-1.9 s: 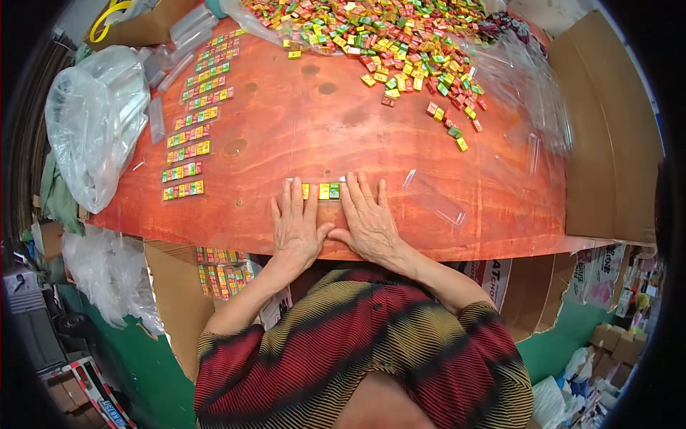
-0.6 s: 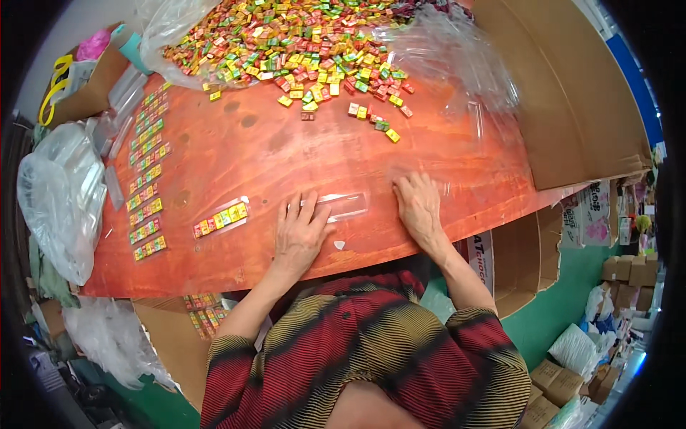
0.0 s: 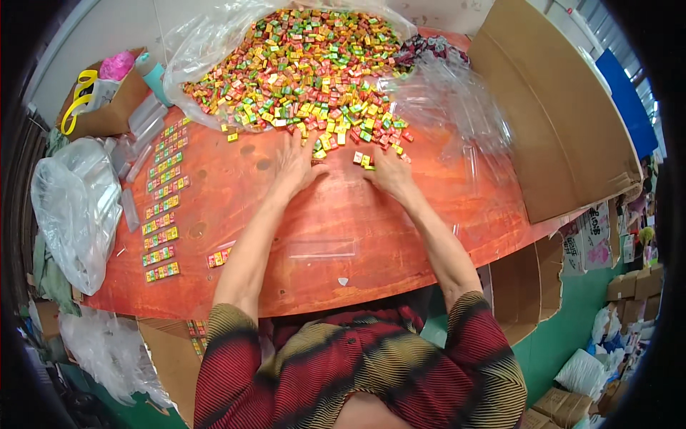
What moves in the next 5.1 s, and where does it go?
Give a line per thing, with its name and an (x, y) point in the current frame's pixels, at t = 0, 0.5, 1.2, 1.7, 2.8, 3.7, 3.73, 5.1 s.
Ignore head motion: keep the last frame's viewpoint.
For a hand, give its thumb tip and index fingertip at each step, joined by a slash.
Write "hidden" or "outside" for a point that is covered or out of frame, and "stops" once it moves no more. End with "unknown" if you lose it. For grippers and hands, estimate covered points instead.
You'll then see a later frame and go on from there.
row of colorful wrapped candies: hidden (327, 168) (314, 191) (312, 188) (307, 194) (317, 194) (317, 194) (325, 194)
left hand: (324, 167)/(315, 132) (314, 164)/(302, 141) (302, 190)/(307, 168) (302, 194)/(309, 178) (290, 204)/(288, 182) (314, 205)/(312, 180) (314, 205)/(313, 180) (307, 204)/(308, 188)
right hand: (369, 174)/(377, 153) (369, 132)/(372, 113) (327, 195)/(329, 172) (319, 201)/(319, 179) (324, 191)/(316, 177) (320, 206)/(322, 182) (322, 206)/(325, 181) (365, 173)/(366, 170)

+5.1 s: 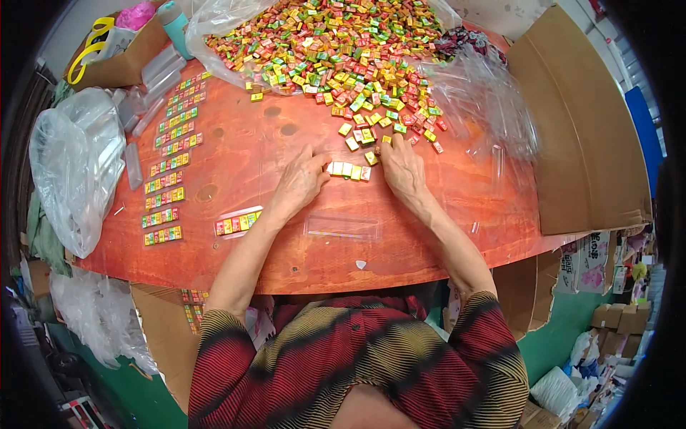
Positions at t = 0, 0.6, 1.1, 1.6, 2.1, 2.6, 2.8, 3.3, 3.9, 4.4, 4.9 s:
clear plastic tray: (342, 226) (342, 226) (342, 226) (342, 226) (342, 226) (342, 226) (342, 226) (342, 226) (336, 219) (347, 223) (324, 245)
row of colorful wrapped candies: (347, 171) (347, 171) (325, 170) (340, 172) (353, 171) (346, 179) (348, 175) (343, 226) (338, 220) (347, 224) (327, 245)
left hand: (328, 178)/(330, 161) (326, 178)/(327, 163) (316, 179)/(316, 164) (327, 187)/(330, 156) (340, 183)/(342, 157) (334, 188)/(339, 168) (334, 183)/(339, 168) (326, 244)/(326, 223) (311, 215)/(310, 204) (321, 217)/(317, 210) (343, 263)/(333, 227)
right hand: (391, 155)/(393, 152) (395, 166)/(400, 159) (329, 175)/(334, 160) (369, 185)/(368, 150) (385, 175)/(386, 161) (360, 192)/(359, 173) (358, 186)/(356, 168) (364, 255)/(363, 227) (372, 232)/(370, 213) (385, 220)/(385, 204) (361, 252)/(344, 229)

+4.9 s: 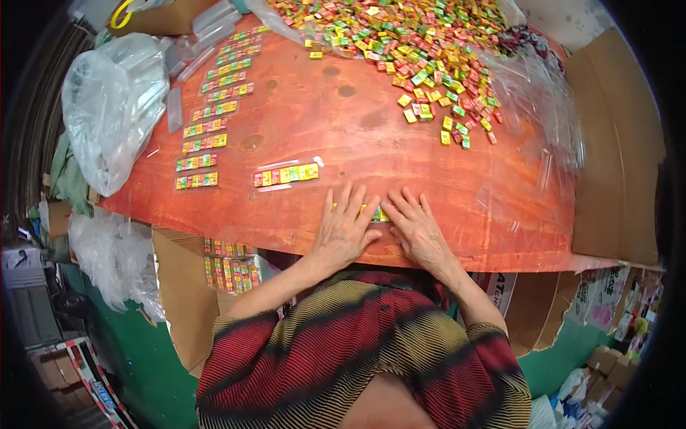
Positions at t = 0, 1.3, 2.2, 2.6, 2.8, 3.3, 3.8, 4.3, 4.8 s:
clear plastic tray of candies: (287, 175) (278, 175) (201, 206) (201, 202) (202, 189) (192, 194) stops
clear plastic tray: (367, 213) (295, 202) (223, 218) (217, 217) (213, 207) (203, 212) stops
clear plastic tray: hidden hidden hidden hidden hidden (474, 199) (439, 196) (400, 195) (388, 190)
clear plastic tray: hidden hidden hidden hidden hidden hidden (548, 208) (475, 202) (468, 211)
row of colorful wrapped candies: (371, 213) (297, 202) (225, 217) (221, 217) (218, 208) (203, 212) stops
left hand: (379, 237)/(376, 198) (316, 217)/(293, 180) (253, 218)/(229, 193) (238, 210)/(214, 183) (228, 202)/(208, 173) (359, 212)/(363, 184) (419, 205)/(427, 188) (383, 221)/(390, 183) (377, 210)/(386, 182)
right hand: (399, 228)/(386, 202) (325, 217)/(311, 194) (339, 191)/(329, 175) (340, 202)/(332, 190) (363, 201)/(357, 187) (444, 197)/(459, 176) (528, 193)/(530, 199) (466, 218)/(475, 201) (517, 221)/(523, 210)

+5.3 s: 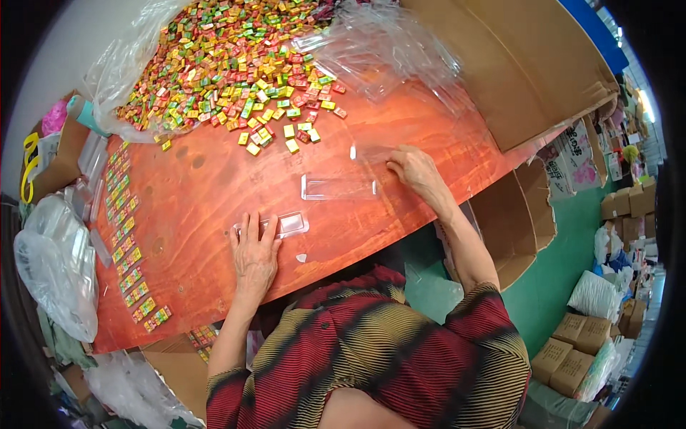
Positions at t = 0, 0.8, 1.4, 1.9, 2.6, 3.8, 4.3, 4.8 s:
clear plastic tray: (339, 188) (339, 188) (339, 188) (339, 188) (347, 199) (363, 197) stops
clear plastic tray: (382, 154) hidden hidden hidden (399, 169) stops
row of colorful wrapped candies: hidden hidden hidden hidden hidden (230, 190) (244, 188) (238, 187)
left hand: (277, 242)/(274, 217) (251, 184)/(233, 156) (249, 117)/(242, 104) (189, 131)/(177, 125) (267, 206)/(253, 181) (232, 198)/(231, 184) (249, 195)/(245, 177) (243, 194)/(239, 179)
right hand: (393, 168)/(396, 166) (331, 162)/(319, 140) (249, 108)/(245, 91) (271, 129)/(258, 115) (343, 195)/(330, 180) (241, 193)/(235, 184) (266, 168)/(263, 157) (272, 161)/(275, 153)

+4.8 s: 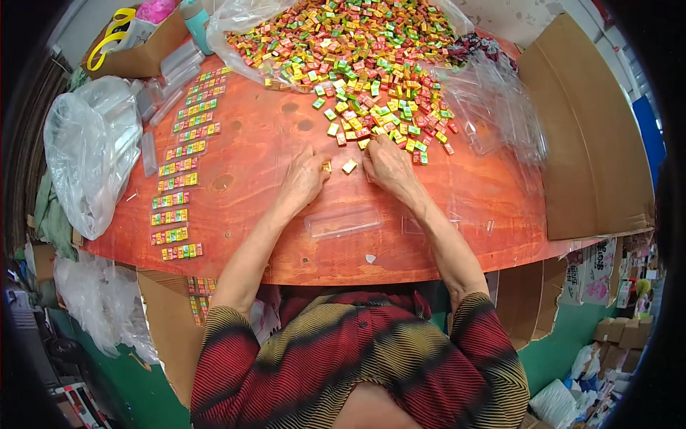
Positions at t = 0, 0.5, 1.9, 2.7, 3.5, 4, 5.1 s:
row of colorful wrapped candies: (326, 166) (316, 164) (343, 169) (332, 172) (339, 172) hidden (345, 173)
left hand: (327, 175)/(329, 159) (320, 173)/(322, 154) (343, 180)/(343, 162) (332, 181)/(333, 166) (332, 177)/(334, 162) unknown
right hand: (369, 159)/(373, 153) (341, 153)/(340, 150) (372, 176)/(371, 166) (363, 165)/(363, 159) (352, 179)/(349, 166) (375, 177)/(379, 170) (374, 174)/(372, 170)

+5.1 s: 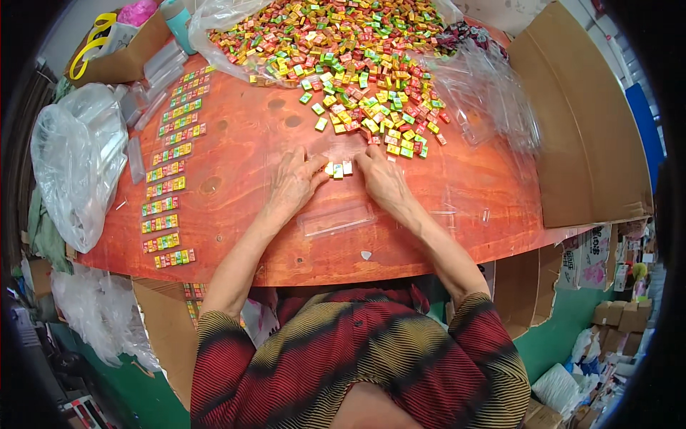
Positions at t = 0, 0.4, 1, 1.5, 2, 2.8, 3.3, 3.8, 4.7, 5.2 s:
clear plastic tray: (339, 219) (339, 219) (337, 218) (333, 219) (334, 217) (315, 216) stops
row of colorful wrapped candies: (337, 168) (334, 172) (336, 217) (332, 219) (334, 217) (314, 216) (313, 217) (312, 217) (306, 218) (306, 218)
left hand: (326, 177)/(327, 160) (330, 182)/(330, 159) (334, 235)/(327, 210) (326, 244)/(322, 216) (334, 249)/(329, 210) (310, 241)/(281, 201) (288, 223)/(285, 204) (291, 221)/(287, 205) (285, 229)/(279, 205) (285, 235)/(282, 207)
right hand: (366, 168)/(364, 163) (351, 183)/(349, 166) (360, 235)/(353, 213) (355, 246)/(353, 216) (338, 260)/(350, 216) (327, 263)/(335, 215) (332, 259)/(339, 212) (333, 259)/(332, 219) (320, 227)/(316, 210) (295, 230)/(291, 213)

